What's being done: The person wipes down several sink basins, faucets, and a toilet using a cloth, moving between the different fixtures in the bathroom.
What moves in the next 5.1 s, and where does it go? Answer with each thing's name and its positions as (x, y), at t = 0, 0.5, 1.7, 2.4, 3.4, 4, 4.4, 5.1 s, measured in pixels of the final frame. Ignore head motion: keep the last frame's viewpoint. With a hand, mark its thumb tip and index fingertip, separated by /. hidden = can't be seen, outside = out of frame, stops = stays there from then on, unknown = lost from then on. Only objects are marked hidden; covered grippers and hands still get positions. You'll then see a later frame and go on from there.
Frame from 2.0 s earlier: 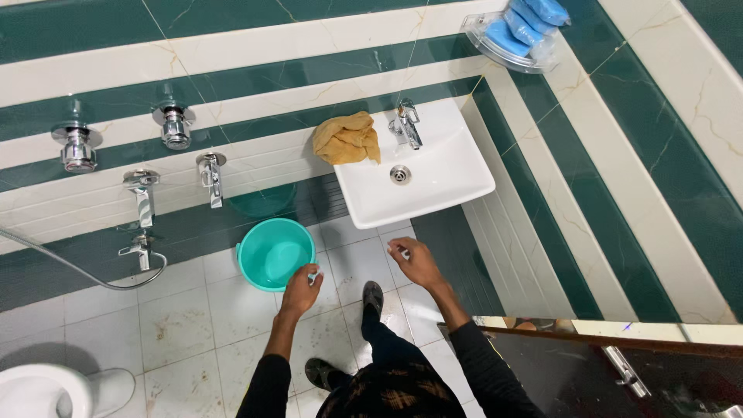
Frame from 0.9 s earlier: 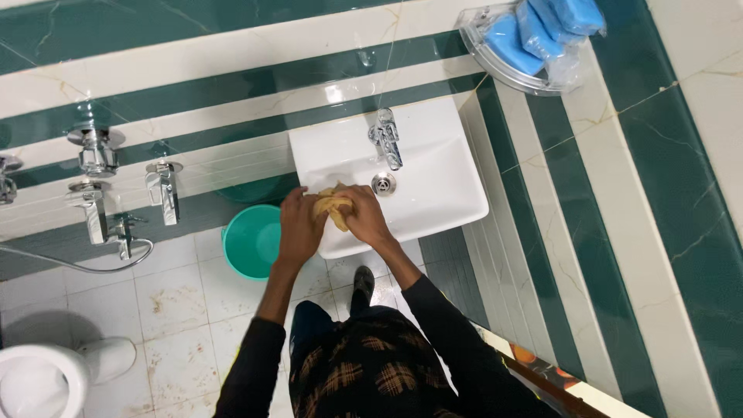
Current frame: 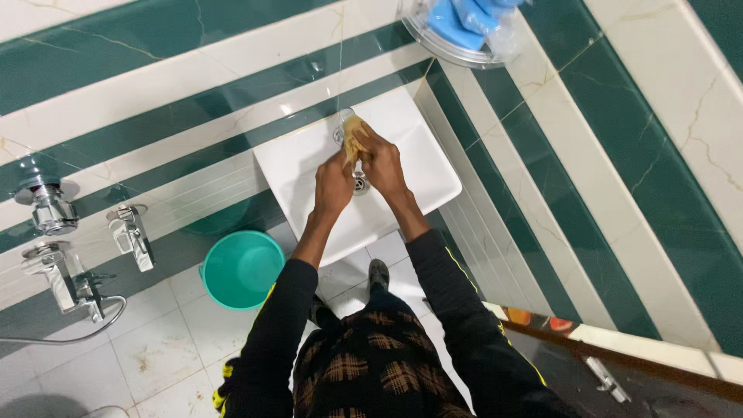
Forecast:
yellow cleaning cloth: (354, 137) (367, 158) (390, 169) (386, 153) (299, 137) (289, 141) (298, 148) (301, 170)
left hand: (348, 159)/(352, 138) (356, 165)/(356, 140) (376, 177)/(371, 155) (377, 164)/(376, 142) (301, 154)/(303, 133) (291, 152)/(282, 136) (291, 164)/(289, 164) (302, 179)/(293, 173)
right hand: (368, 149)/(358, 126) (378, 160)/(369, 135) (394, 171)/(387, 149) (399, 156)/(390, 138) (324, 153)/(318, 133) (305, 152)/(295, 133) (313, 167)/(288, 146) (314, 183)/(295, 162)

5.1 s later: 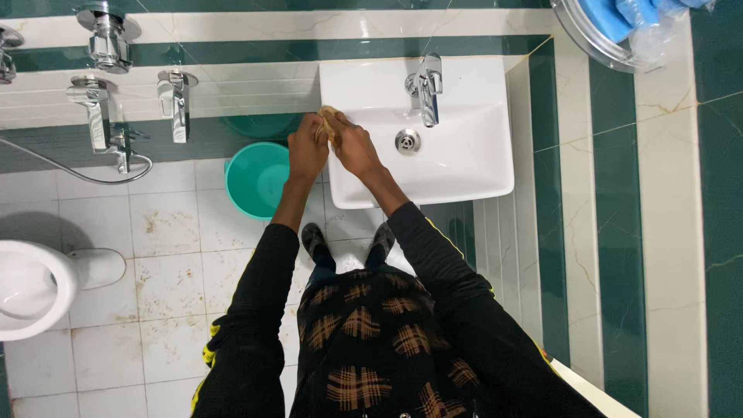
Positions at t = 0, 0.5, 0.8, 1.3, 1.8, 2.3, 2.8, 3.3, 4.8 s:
yellow cleaning cloth: (329, 125) (339, 202) (361, 207) (497, 191) (502, 180) (523, 66) (488, 76) (469, 64) (436, 123)
left hand: (325, 135)/(320, 125) (335, 233)/(333, 225) (362, 226)/(359, 221) (476, 215)/(485, 208) (480, 195)/(497, 173) (506, 92)/(511, 77) (480, 132)/(483, 96) (480, 130)/(469, 103) (418, 125)/(420, 115)
right hand: (335, 144)/(326, 116) (356, 230)/(329, 216) (386, 230)/(363, 214) (493, 222)/(493, 198) (513, 185)/(523, 165) (521, 74)/(530, 58) (488, 86)/(489, 65) (460, 92)/(447, 76) (433, 128)/(442, 104)

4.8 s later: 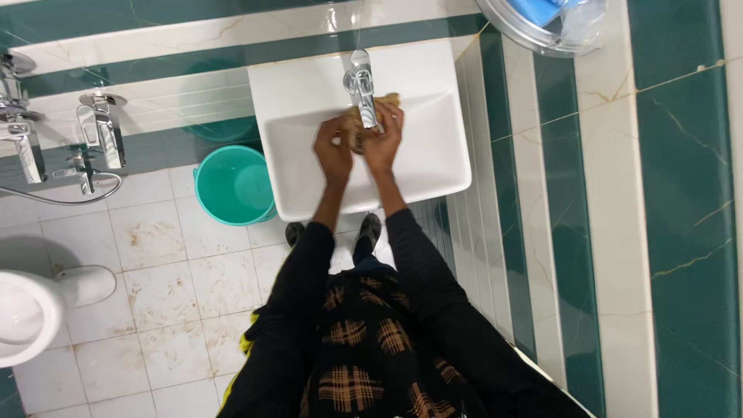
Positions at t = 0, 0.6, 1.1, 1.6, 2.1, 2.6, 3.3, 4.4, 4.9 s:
yellow cleaning cloth: (365, 125) (370, 116) (418, 118) (339, 129) (305, 149) (425, 166) (301, 185) (429, 129) (396, 156)
left hand: (344, 130)/(344, 120) (366, 147)/(372, 120) (395, 146)/(407, 115) (333, 149)/(329, 123) (306, 179)/(307, 160) (408, 187)/(416, 175) (297, 191)/(294, 189) (428, 169)/(424, 164) (385, 159)/(382, 147)
right hand: (365, 130)/(366, 105) (375, 132)/(372, 117) (414, 126)/(426, 109) (336, 133)/(343, 133) (307, 163)/(306, 152) (423, 170)/(434, 168) (301, 178)/(295, 162) (433, 136)/(431, 127) (398, 171)/(399, 148)

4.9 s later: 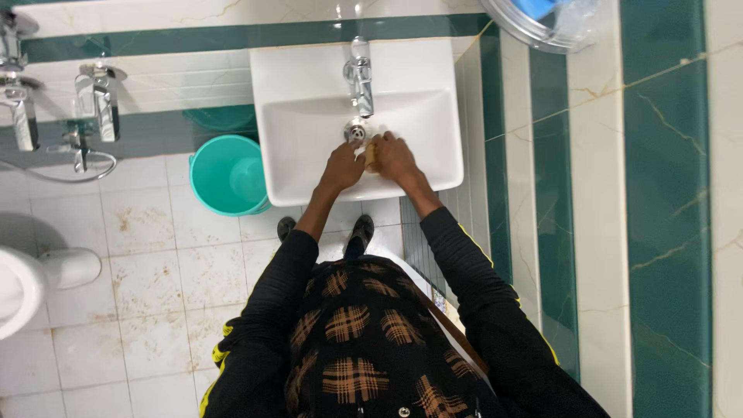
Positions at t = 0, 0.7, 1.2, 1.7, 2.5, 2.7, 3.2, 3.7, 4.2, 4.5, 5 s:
yellow cleaning cloth: (373, 153) (359, 134) (356, 132) (364, 133) (366, 129) (360, 128) (352, 127) (364, 133) (367, 143) (368, 148) (343, 140)
chrome basin faucet handle: (361, 58) (366, 52) (367, 55) (367, 55) (367, 55) (367, 55) (367, 55) (367, 55) (361, 53) (361, 60) (314, 61)
left hand: (362, 156)/(360, 144) (377, 78)/(375, 52) (347, 135)/(341, 128) (358, 124)/(360, 122) (353, 130)/(358, 119) (351, 135)/(351, 116) (346, 133)/(349, 121) (350, 134)/(359, 121) (376, 85)/(380, 53) (384, 103)/(382, 85) (329, 135)/(324, 123)
right hand: (375, 168)/(376, 146) (378, 113)/(357, 122) (367, 120)/(361, 116) (368, 125)/(366, 123) (378, 123)/(373, 116) (376, 116)/(366, 113) (364, 124)/(354, 118) (374, 115)/(359, 109) (356, 113)/(355, 109) (365, 117)/(362, 117) (337, 118)/(341, 129)

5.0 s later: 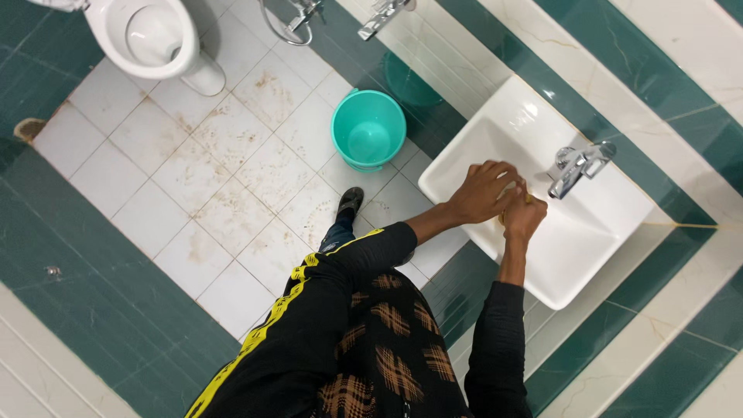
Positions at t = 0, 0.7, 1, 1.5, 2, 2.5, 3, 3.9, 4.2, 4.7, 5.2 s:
yellow cleaning cloth: (512, 204) (503, 193) (458, 143) outside outside outside outside (416, 26) (434, 52) (413, 70) (428, 36)
left hand: (515, 195)/(520, 183) (492, 204)/(506, 180) (454, 146)/(461, 128) outside outside outside outside (374, 12)/(381, 4) (357, 29)/(363, 30) (371, 44)/(382, 42) (382, 52)/(386, 55)
right hand: (522, 184)/(511, 191) (513, 197)/(517, 185) (442, 154)/(476, 131) (419, 22)/outside outside outside outside (410, 42)/(418, 23) (427, 65)/(439, 47) (412, 81)/(430, 69) (413, 56)/(432, 42)

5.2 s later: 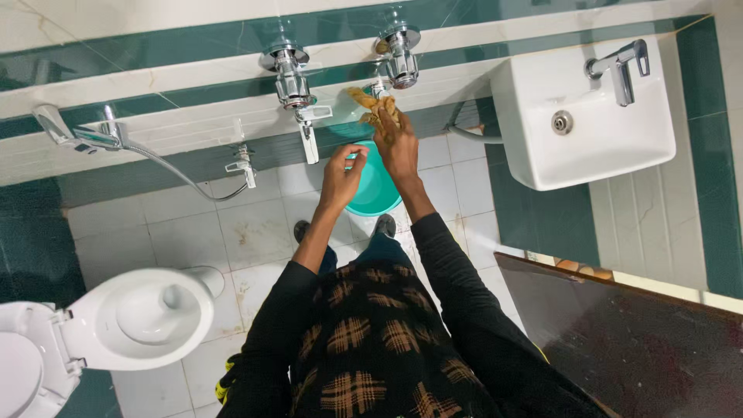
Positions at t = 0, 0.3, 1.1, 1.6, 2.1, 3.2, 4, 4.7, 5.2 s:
yellow cleaning cloth: (374, 107) (391, 108) (362, 143) (371, 154) (376, 116) (353, 125) (361, 182) (317, 124) (329, 153)
left hand: (364, 152)/(364, 149) (371, 142)/(366, 128) (345, 154)/(345, 147) (357, 170)/(353, 163) (349, 156)/(347, 151) (354, 130)/(344, 118) (357, 201)/(364, 178) (317, 139)/(320, 118) (337, 183)/(341, 167)
right hand: (378, 128)/(381, 107) (394, 117)/(397, 105) (362, 160)/(356, 140) (377, 168)/(368, 150) (373, 134)/(369, 126) (393, 209)/(386, 202) (399, 228)/(393, 228) (357, 209)/(352, 213) (362, 201)/(356, 197)

